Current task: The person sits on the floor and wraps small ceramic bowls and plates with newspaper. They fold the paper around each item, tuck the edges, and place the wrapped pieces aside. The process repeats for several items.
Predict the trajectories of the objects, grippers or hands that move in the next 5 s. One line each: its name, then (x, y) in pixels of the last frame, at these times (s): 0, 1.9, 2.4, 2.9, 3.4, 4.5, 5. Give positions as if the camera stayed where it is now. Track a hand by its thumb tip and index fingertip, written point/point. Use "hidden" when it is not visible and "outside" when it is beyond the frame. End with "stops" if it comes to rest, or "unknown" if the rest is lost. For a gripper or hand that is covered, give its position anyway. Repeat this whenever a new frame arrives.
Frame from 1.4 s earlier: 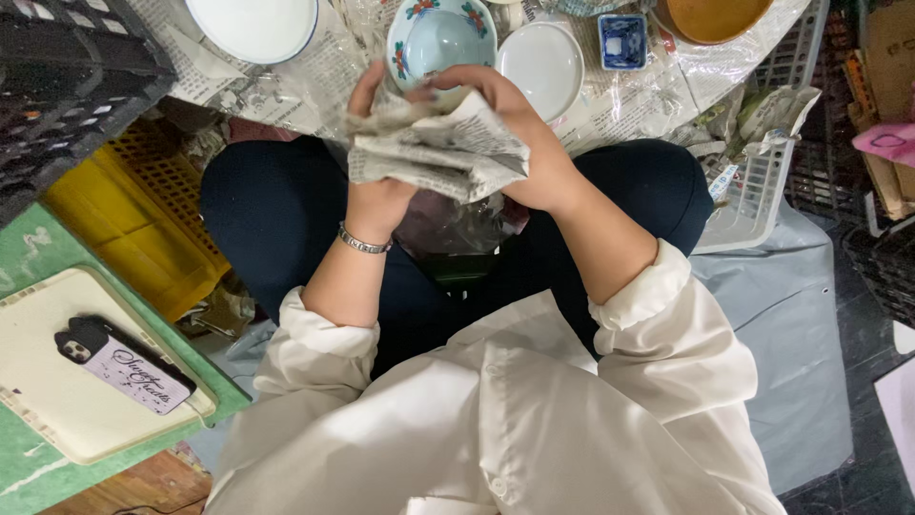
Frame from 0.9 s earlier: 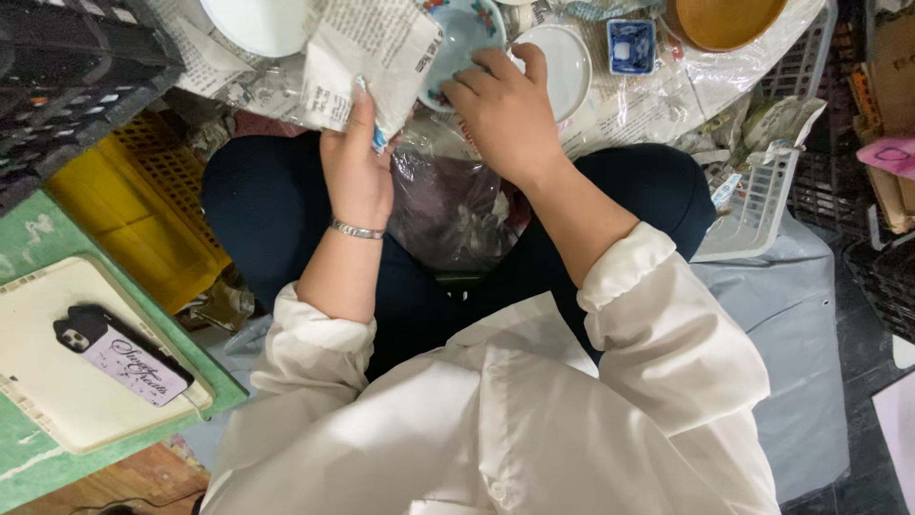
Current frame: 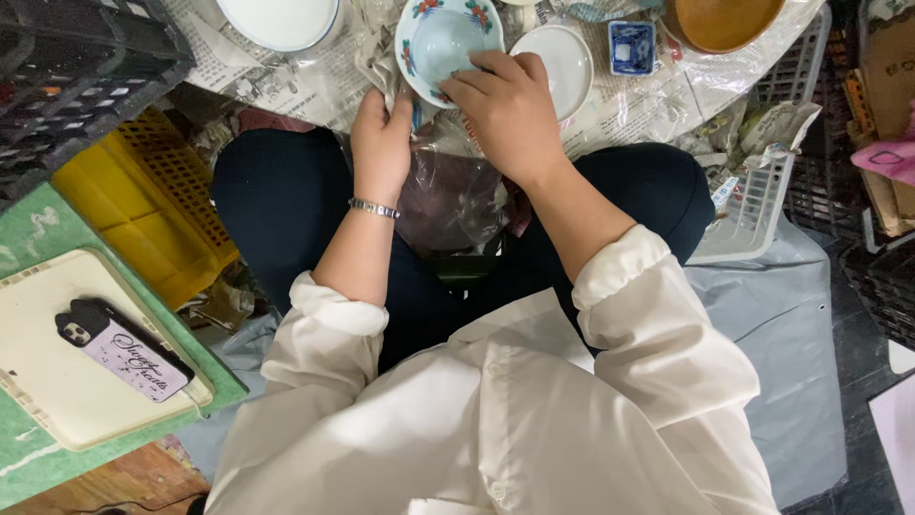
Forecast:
light blue floral bowl: (448, 47) (407, 12) stops
newspaper wrapping with blue and red print: hidden hidden outside (480, 18) (471, 12) outside (484, 18)
left hand: (406, 87)/(400, 98) outside (400, 24)/outside (441, 67)/outside (387, 34)/outside (374, 6)/outside (441, 56)/(455, 13)
right hand: (468, 105)/(445, 80) outside (464, 79)/(484, 1) (496, 52)/(502, 12) (546, 58)/(570, 40) (486, 99)/(470, 77) (488, 68)/(498, 2)

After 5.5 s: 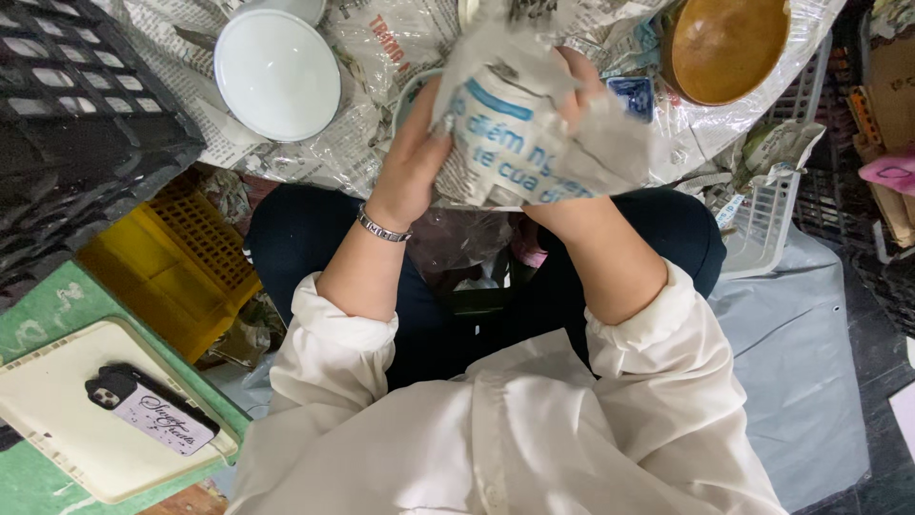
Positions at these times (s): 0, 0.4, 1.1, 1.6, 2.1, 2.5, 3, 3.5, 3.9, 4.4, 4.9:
blue and white patterned bowl: hidden (421, 87) (473, 124) (481, 92) (531, 24) (521, 15) (522, 17) hidden hidden hidden hidden
newspaper wrapping with blue and red print: (522, 129) (441, 148) (426, 119) (408, 96) (364, 109) (370, 112) (376, 124) (562, 276) (672, 295) (636, 318) (620, 364)
left hand: (441, 132)/(451, 76) (348, 80)/(403, 60) (387, 94)/(407, 69) (380, 94)/(388, 70) (349, 79)/(360, 46) (348, 78)/(370, 41) (351, 116)/(389, 74) (472, 268)/(542, 243) (576, 281)/(639, 292) outside/(519, 478) outside
right hand: (488, 148)/(507, 93) (515, 178)/(530, 169) (489, 109)/(515, 107) (516, 81)/(549, 10) (565, 24)/outside (554, 17)/outside (552, 28)/outside (660, 273)/(658, 263) (677, 346)/(682, 330) (684, 350)/(690, 338) (657, 352)/(663, 342)

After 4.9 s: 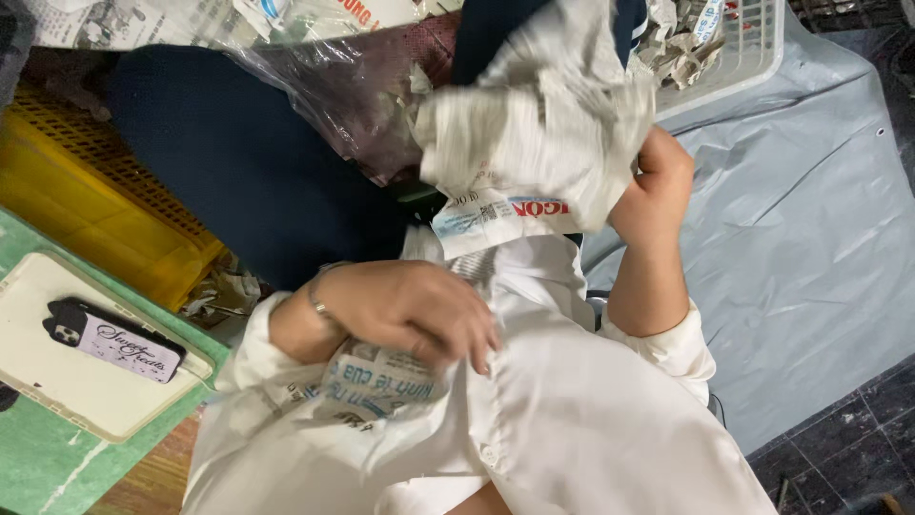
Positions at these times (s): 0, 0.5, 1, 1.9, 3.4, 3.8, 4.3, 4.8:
newspaper wrapping with blue and red print: (536, 150) (506, 153) (534, 113) (518, 129) (544, 91) (529, 98) (536, 120) (538, 117)
left hand: (441, 371)/(453, 357) (534, 150)/(559, 176) (533, 164)/(545, 197) (541, 170)/(558, 153) (556, 173)/(585, 122) (547, 208)/(566, 153) (477, 114)/(471, 43) (518, 91)/(518, 7)
right hand: (600, 148)/(607, 133) (607, 163)/(625, 163) (583, 157)/(605, 71) (571, 162)/(589, 128) (577, 216)/(569, 201) (612, 65)/(635, 59) (634, 90)/(638, 78) (586, 105)/(628, 56)

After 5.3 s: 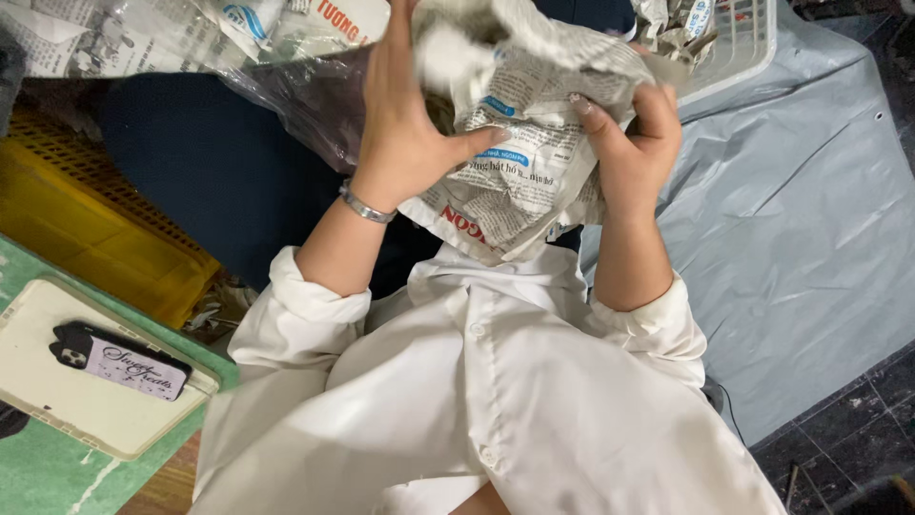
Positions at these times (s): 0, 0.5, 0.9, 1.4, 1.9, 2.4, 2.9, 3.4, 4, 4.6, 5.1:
newspaper wrapping with blue and red print: (522, 129) (454, 160) (462, 159) (569, 166) (535, 138) (540, 154) (569, 144) (554, 168) (540, 168) stops
left hand: (501, 131)/outside (388, 120)/(369, 77) (390, 102)/(351, 62) (507, 122)/(462, 43) (481, 138)/(433, 101) (515, 181)/(502, 120) (536, 172)/(585, 110) (504, 193)/(535, 147) (508, 177)/(543, 135) (478, 158)/(512, 150) (466, 169)/(502, 169)
right hand: (577, 108)/(604, 78) (564, 196)/(579, 145) (698, 167)/(717, 143) (635, 204)/(636, 180) (593, 150)/(575, 133) (574, 182)/(548, 154) (548, 223)/(569, 154) (628, 144)/(683, 112) (584, 215)/(562, 217) (607, 201)/(580, 194) (587, 207)/(562, 193)

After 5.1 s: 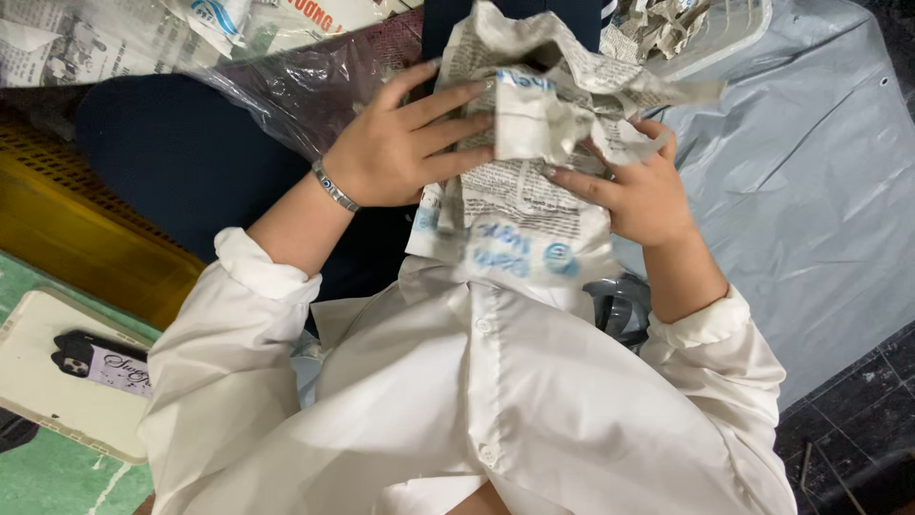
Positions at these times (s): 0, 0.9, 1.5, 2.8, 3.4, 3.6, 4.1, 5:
newspaper wrapping with blue and red print: (532, 150) (516, 102) (541, 102) (562, 81) (525, 96) (525, 87) (522, 120) outside
left hand: (452, 152)/(489, 150) (456, 100)/(436, 77) (556, 159)/(559, 70) (543, 124)/(484, 54) (526, 195)/(535, 128) (530, 172)/(520, 104) (536, 158)/(516, 91) (109, 14)/outside
right hand: (581, 188)/(554, 174) (588, 112)/(619, 71) (603, 133)/(657, 98) (567, 146)/(570, 130) (572, 142)/(553, 118) (578, 149)/(548, 116) (570, 150)/(589, 124) outside

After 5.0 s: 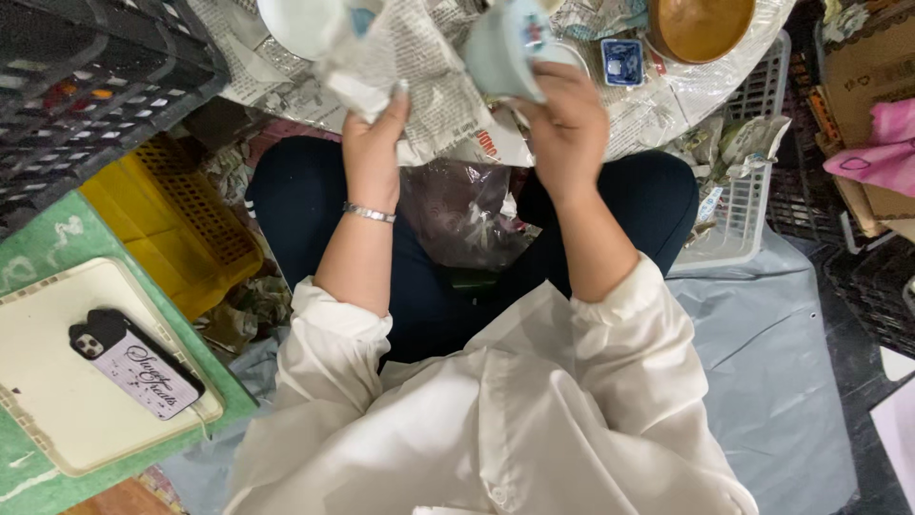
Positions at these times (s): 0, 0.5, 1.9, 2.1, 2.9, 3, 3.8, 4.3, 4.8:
light blue floral bowl: (508, 49) (470, 25) outside outside outside outside outside outside hidden
newspaper wrapping with blue and red print: (393, 64) (415, 31) outside outside outside outside outside outside hidden
left hand: (397, 93)/(399, 81) (426, 61)/(411, 53) outside outside outside (477, 2)/outside (488, 2)/outside outside outside
right hand: (512, 102)/(516, 85) (482, 86)/(468, 65) outside outside (521, 7)/outside outside outside outside outside

